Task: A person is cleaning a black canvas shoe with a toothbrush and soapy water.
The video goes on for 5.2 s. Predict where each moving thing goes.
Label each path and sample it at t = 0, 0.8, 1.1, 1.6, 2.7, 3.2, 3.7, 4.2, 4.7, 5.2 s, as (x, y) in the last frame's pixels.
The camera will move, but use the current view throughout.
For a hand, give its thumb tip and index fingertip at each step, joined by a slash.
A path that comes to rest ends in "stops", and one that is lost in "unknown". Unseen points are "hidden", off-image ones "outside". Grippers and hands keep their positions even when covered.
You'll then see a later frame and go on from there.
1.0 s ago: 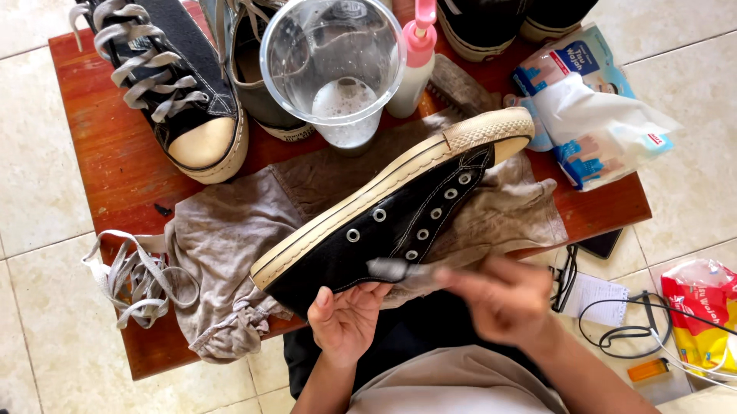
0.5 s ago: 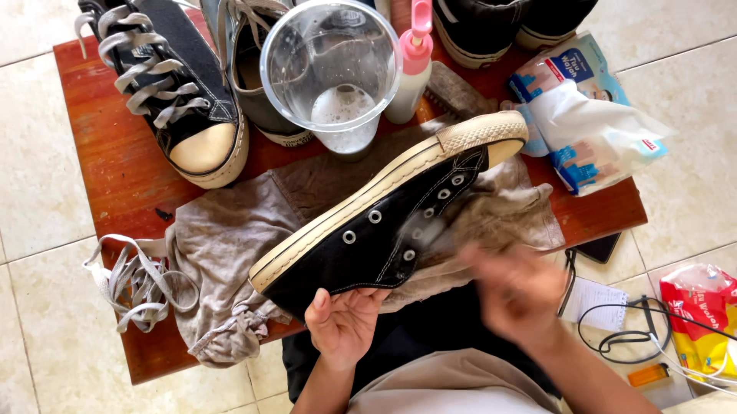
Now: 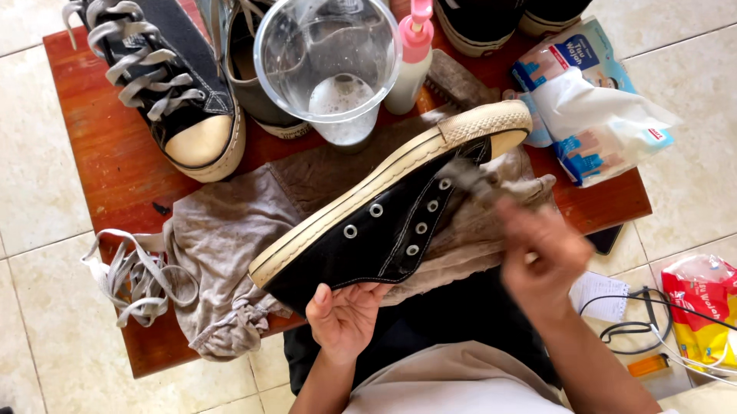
clear toothbrush: (503, 208) (427, 284) (415, 285) (479, 210) (455, 234) (439, 280) (512, 203) (469, 245) (466, 242) (542, 174)
left hand: (321, 289)/(354, 264) (321, 289)/(353, 265) (323, 288)/(358, 267) (323, 288)/(359, 266) (324, 288)/(361, 265) (318, 289)/(352, 267) (353, 261)/(349, 227) (350, 266)/(341, 227) (351, 268)/(347, 233) (354, 268)/(353, 235)
right hand: (513, 242)/(487, 227) (468, 266)/(442, 260) (454, 269)/(429, 263) (495, 232)/(473, 218) (479, 245)/(457, 237) (471, 270)/(450, 264) (506, 223)/(501, 214) (498, 250)/(475, 241) (501, 240)/(484, 234) (528, 203)/(520, 201)

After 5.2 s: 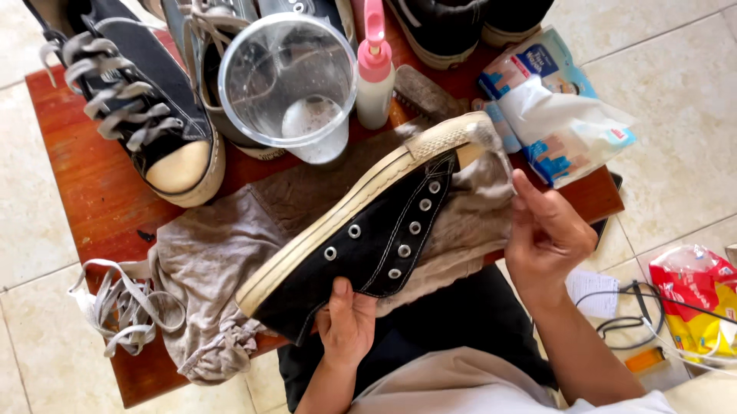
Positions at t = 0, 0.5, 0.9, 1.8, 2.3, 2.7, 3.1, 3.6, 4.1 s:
black canvas shoe without laces: (363, 228) (357, 233) (362, 229) (363, 226) (348, 268) (315, 245) (317, 229) (304, 237) (323, 239)
clear toothbrush: (512, 179) (437, 249) (505, 176) (456, 233) (488, 235) (448, 218) (419, 216) (391, 231) (420, 77)
left hand: (339, 281)/(337, 248) (335, 284)/(330, 253) (345, 285)/(344, 251) (339, 288)/(346, 275) (321, 293)/(390, 342) (278, 260)/(310, 276) (318, 272)/(273, 251) (337, 301)/(291, 308) (339, 259)/(327, 249)
right hand: (502, 208)/(493, 207) (470, 245)/(448, 239) (501, 207)/(493, 192) (473, 244)/(464, 233) (469, 245)/(489, 242) (429, 222)/(438, 194) (411, 217)/(413, 193) (381, 208)/(410, 216) (433, 89)/(443, 63)

